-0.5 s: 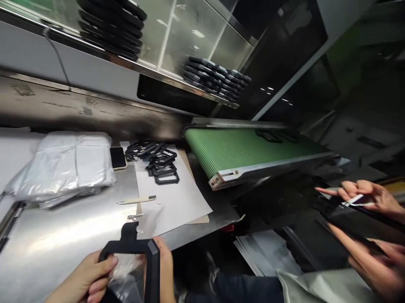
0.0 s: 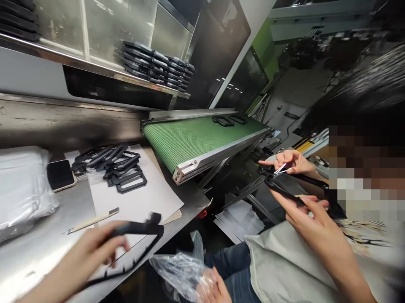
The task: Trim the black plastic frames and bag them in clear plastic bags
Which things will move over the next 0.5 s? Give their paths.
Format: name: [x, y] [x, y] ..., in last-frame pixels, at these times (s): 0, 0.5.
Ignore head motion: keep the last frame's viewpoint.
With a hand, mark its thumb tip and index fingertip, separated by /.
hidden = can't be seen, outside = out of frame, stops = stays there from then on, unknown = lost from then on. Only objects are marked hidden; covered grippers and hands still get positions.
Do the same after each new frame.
black plastic frame: [125, 250] [152, 215]
clear plastic bag: [182, 274] [200, 264]
left hand: [125, 242]/[132, 230] [164, 226]/[171, 217]
right hand: [297, 208]/[291, 225] [281, 205]/[280, 219]

